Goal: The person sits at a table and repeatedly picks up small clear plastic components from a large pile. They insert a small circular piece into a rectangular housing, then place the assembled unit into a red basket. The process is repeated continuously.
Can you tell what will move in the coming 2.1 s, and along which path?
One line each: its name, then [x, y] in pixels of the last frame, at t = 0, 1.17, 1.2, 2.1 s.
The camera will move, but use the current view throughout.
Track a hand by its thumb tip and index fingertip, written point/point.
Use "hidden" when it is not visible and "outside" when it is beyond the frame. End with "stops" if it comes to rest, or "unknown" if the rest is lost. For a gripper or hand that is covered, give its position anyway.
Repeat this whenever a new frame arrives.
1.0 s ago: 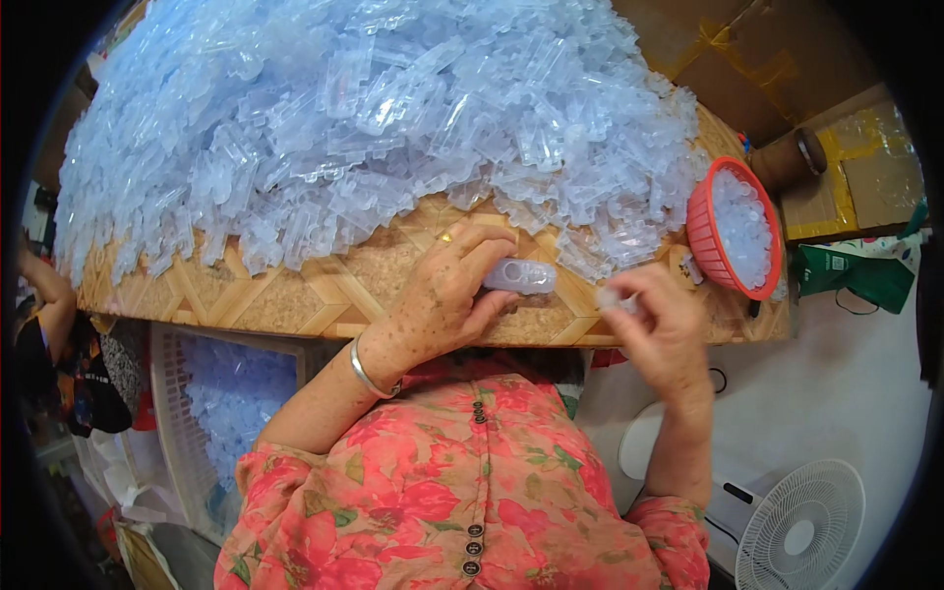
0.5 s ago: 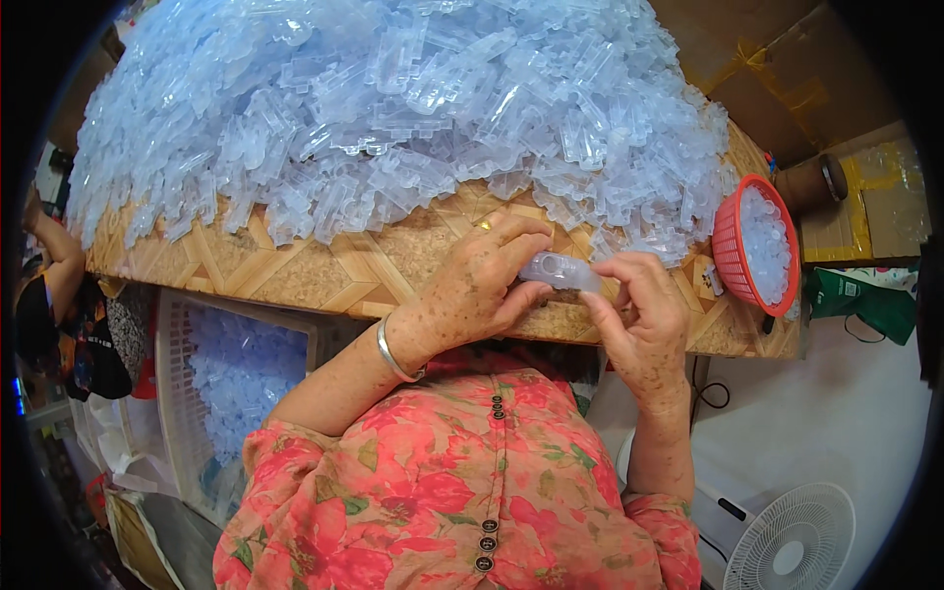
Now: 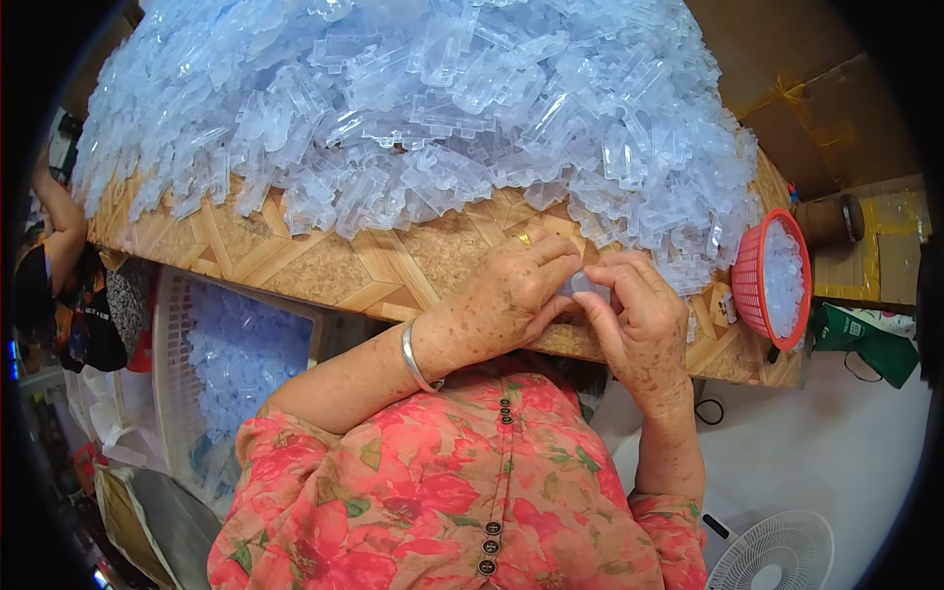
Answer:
left hand: [562, 299]/[578, 269] [575, 285]/[582, 274] stops
right hand: [585, 296]/[599, 275] [581, 285]/[576, 280] [580, 284]/[576, 279] [573, 274]/[578, 279]

